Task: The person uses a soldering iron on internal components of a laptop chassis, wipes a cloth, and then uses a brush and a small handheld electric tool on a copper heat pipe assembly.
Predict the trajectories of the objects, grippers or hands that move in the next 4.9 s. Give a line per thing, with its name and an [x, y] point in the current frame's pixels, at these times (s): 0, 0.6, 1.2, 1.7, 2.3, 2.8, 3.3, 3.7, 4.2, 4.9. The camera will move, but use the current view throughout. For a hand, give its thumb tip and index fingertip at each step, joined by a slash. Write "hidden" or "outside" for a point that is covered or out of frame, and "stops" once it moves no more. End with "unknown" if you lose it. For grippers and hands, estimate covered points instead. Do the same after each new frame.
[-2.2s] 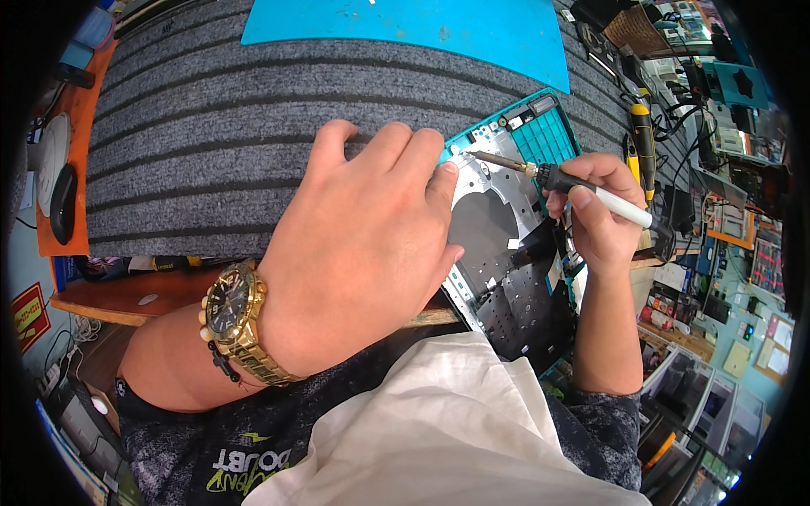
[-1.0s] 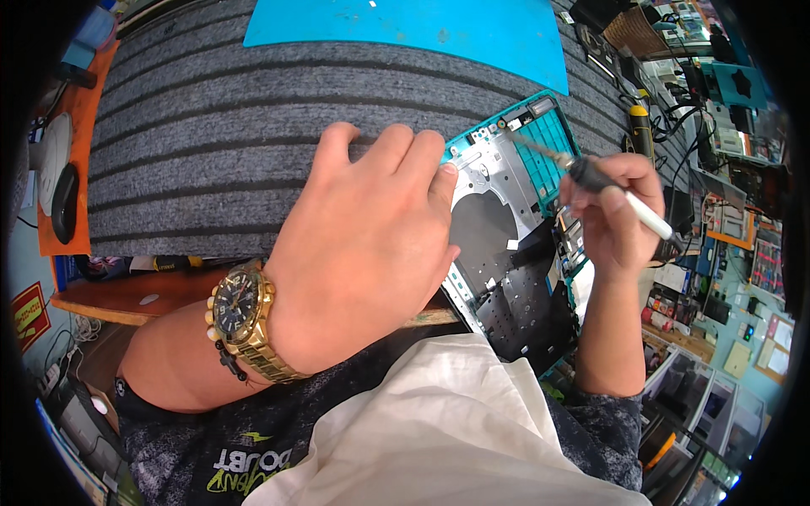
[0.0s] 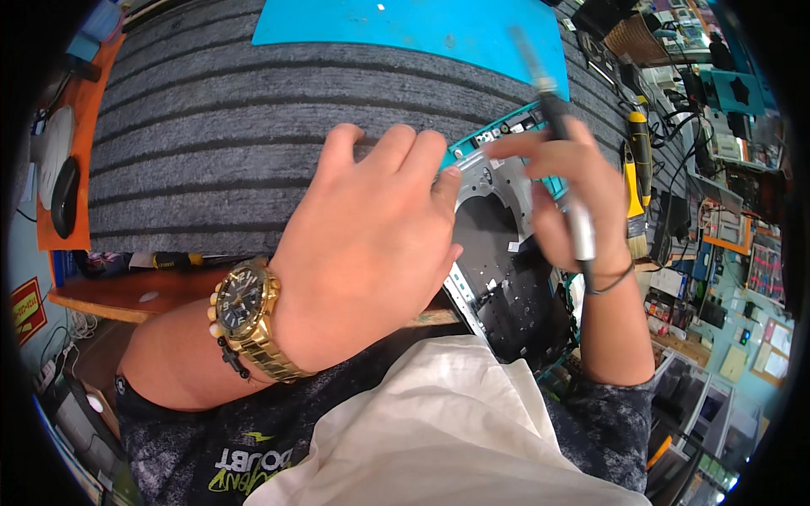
white and black soldering iron: [557, 126] [653, 151] [663, 158] [711, 116] [628, 106] [623, 105] [590, 66] [521, 37] [504, 41] [485, 30]
left hand: [440, 254]/[448, 187] [434, 260]/[449, 188] [407, 304]/[417, 211] [408, 312]/[418, 216] [397, 317]/[414, 222] [401, 312]/[420, 215] [413, 292]/[428, 201] [412, 279]/[422, 201] stops
right hand: [542, 188]/[534, 167] [684, 197]/[659, 123] [688, 184]/[673, 141] [728, 148]/[716, 110] [645, 117]/[630, 90] [640, 118]/[627, 92] [601, 75]/[593, 60] [530, 40]/[525, 30] [510, 44]/[505, 33] [492, 35]/[488, 22]

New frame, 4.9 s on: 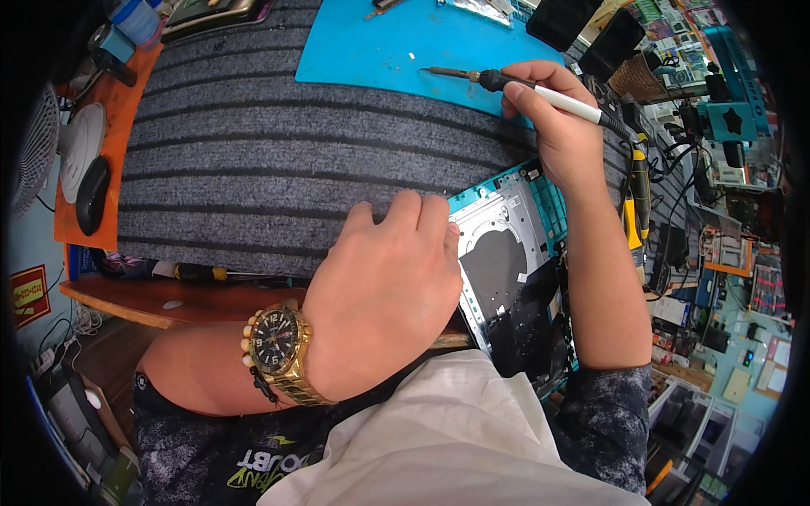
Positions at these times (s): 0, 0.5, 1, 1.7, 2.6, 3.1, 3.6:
white and black soldering iron: [502, 82] [501, 82] [544, 114] [547, 236] [539, 237] stops
right hand: [508, 88]/[505, 74] [507, 87]/[503, 75] [553, 123]/[549, 103] [553, 249]/[557, 225] [545, 248]/[548, 223] stops

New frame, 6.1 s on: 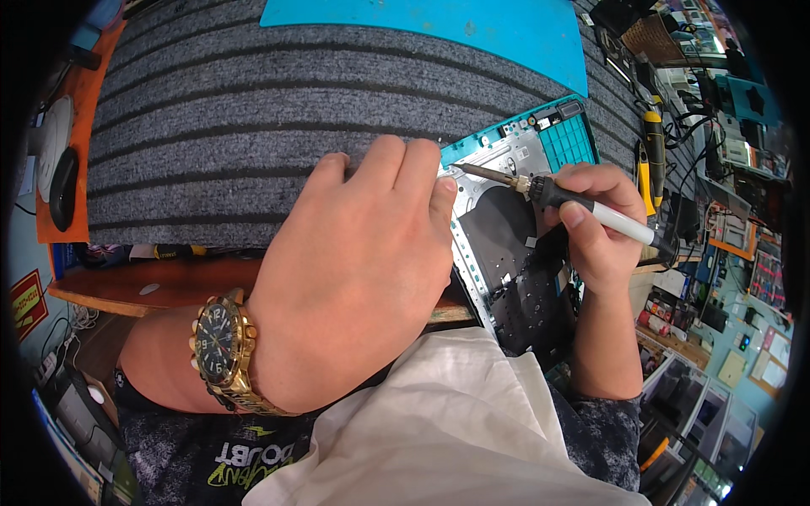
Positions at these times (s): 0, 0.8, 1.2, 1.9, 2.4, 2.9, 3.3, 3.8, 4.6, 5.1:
white and black soldering iron: [553, 195] [551, 197] [550, 198] [551, 198] [551, 199] [552, 199] [551, 197] [568, 196] [658, 169] [727, 262]
teal laptop chassis: [526, 239] [527, 239] [527, 238] [528, 239] [528, 239] [527, 239] [528, 239] [529, 239] [529, 241] [545, 252]

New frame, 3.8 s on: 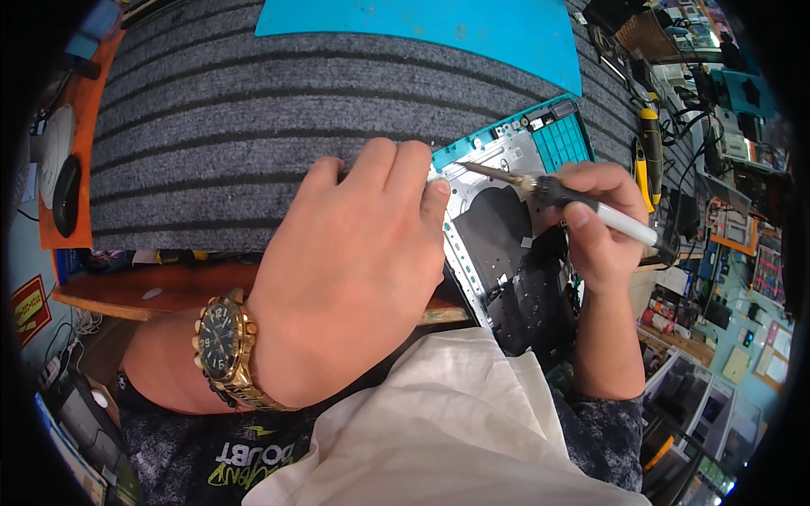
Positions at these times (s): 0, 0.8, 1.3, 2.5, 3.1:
white and black soldering iron: [558, 195] [651, 165] [726, 259] [697, 257] [698, 265]
teal laptop chassis: [523, 239] [522, 240] [529, 245] [507, 229] [516, 243]
left hand: [414, 272]/[431, 195] [409, 292]/[432, 211] [417, 282]/[440, 201] [415, 263]/[433, 182] [421, 264]/[439, 190]
right hand: [566, 209]/[569, 181] [664, 187]/[649, 141] [730, 284]/[738, 242] [685, 248]/[683, 246] [607, 302]/[595, 282]

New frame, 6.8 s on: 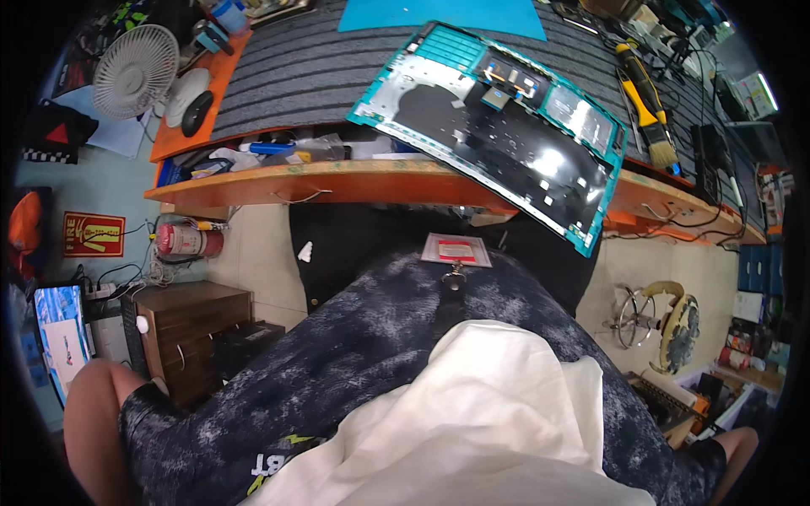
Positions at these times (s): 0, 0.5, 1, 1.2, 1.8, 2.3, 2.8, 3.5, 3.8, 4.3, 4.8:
white cloth: [468, 430] [462, 424] [451, 399] [446, 397] [239, 186] [205, 298] [242, 253] [263, 244] [265, 234] [267, 236] [228, 280]
right hand: [635, 468]/[625, 442] [650, 503]/[645, 481] unknown

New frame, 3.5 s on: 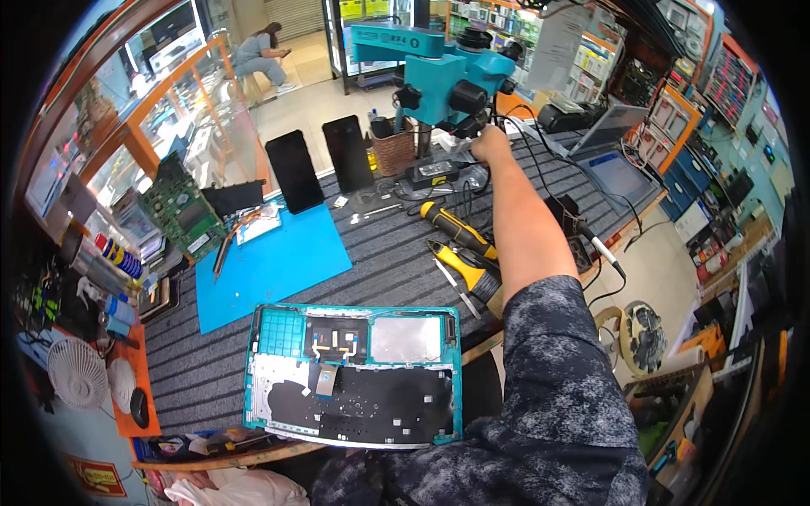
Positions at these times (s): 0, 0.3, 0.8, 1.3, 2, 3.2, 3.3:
white cloth: [240, 488] [239, 481] [241, 483] outside outside outside outside
left hand: [212, 446]/[196, 435] [228, 429]/[210, 416] [239, 426]/[218, 410] [209, 475]/[177, 457] unknown
right hand: [481, 141]/[484, 140] [477, 137]/[479, 135] [479, 139]/[478, 131] [453, 205]/[461, 207] outside/[193, 494] outside outside

